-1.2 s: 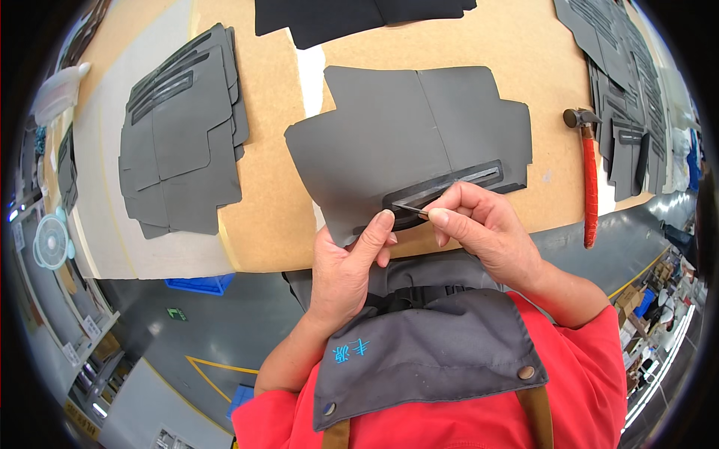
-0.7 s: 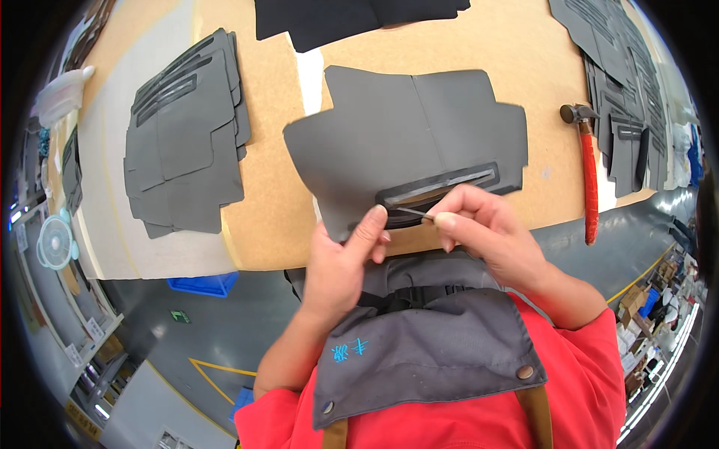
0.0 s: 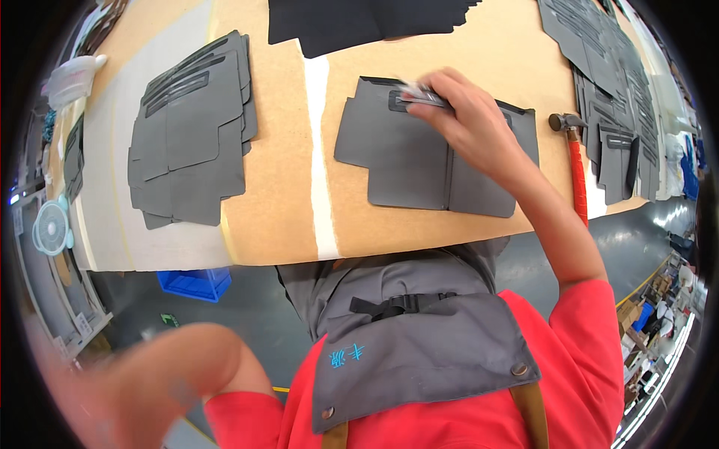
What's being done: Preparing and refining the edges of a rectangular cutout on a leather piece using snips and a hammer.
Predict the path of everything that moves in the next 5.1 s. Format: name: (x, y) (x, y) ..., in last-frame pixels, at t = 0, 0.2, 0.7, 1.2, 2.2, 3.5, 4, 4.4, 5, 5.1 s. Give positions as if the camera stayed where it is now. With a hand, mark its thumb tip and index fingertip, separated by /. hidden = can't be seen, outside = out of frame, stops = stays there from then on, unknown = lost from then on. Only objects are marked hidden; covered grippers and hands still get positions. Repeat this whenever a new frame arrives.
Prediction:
grey leather piece with rectangular cutout: (433, 152) (429, 149) (408, 181) (406, 201) (397, 198) (396, 196) (417, 194) (417, 201) stops
metal thread snips: (427, 98) (408, 71) (404, 106) (396, 126) (408, 165) (441, 150) (417, 187) stops
left hand: (109, 214)/(100, 145) (119, 375)/(70, 300) (118, 315)/(52, 198) (367, 180)/(364, 161) (367, 178)/(368, 167) (362, 173)/(365, 167) (371, 184)/(378, 174) (376, 195)/(375, 177) stops
right hand: (411, 112)/(416, 95) (405, 91)/(411, 72) (398, 121)/(409, 116) (384, 147)/(396, 144) (415, 161)/(402, 162) (444, 152)/(427, 153) (431, 187)/(418, 192) (427, 187)/(416, 194) (425, 191)/(418, 201) (425, 191)/(418, 202)

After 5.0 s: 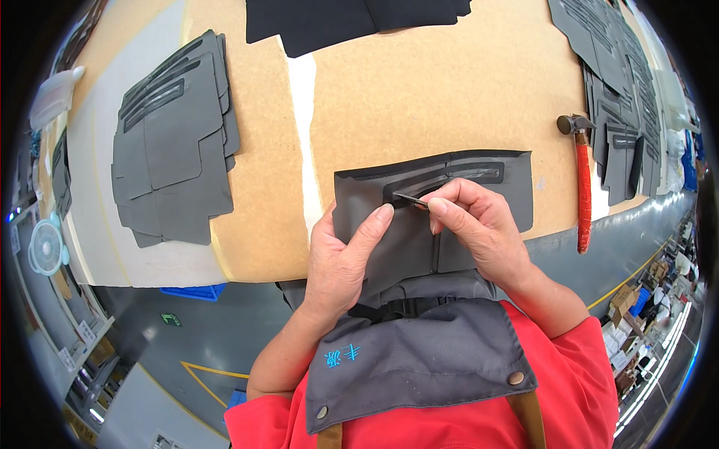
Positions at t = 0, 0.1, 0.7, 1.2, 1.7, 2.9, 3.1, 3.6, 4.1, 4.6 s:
grey leather piece with rectangular cutout: (425, 218) (425, 218) (427, 214) (406, 212) (399, 217) (399, 217) (401, 217) (400, 218) (406, 213) (407, 222)
metal thread snips: (424, 203) (423, 203) (452, 183) (512, 94) stops
left hand: (386, 210)/(383, 189) (385, 212)/(383, 190) (378, 202)/(376, 184) (325, 185)/(306, 161) (353, 189)/(333, 176) (329, 170)/(326, 175) (328, 172)/(324, 175) (328, 171)/(322, 171) (331, 159)/(320, 155) (416, 174)/(419, 145)
right hand: (433, 203)/(424, 211) (433, 204)/(425, 213) (456, 180)/(448, 186) (374, 173)/(374, 152) (363, 175)/(364, 172) (376, 189)/(365, 172) (374, 190)/(362, 173) (375, 188)/(363, 172) (488, 161)/(496, 148) (489, 157)/(491, 135)

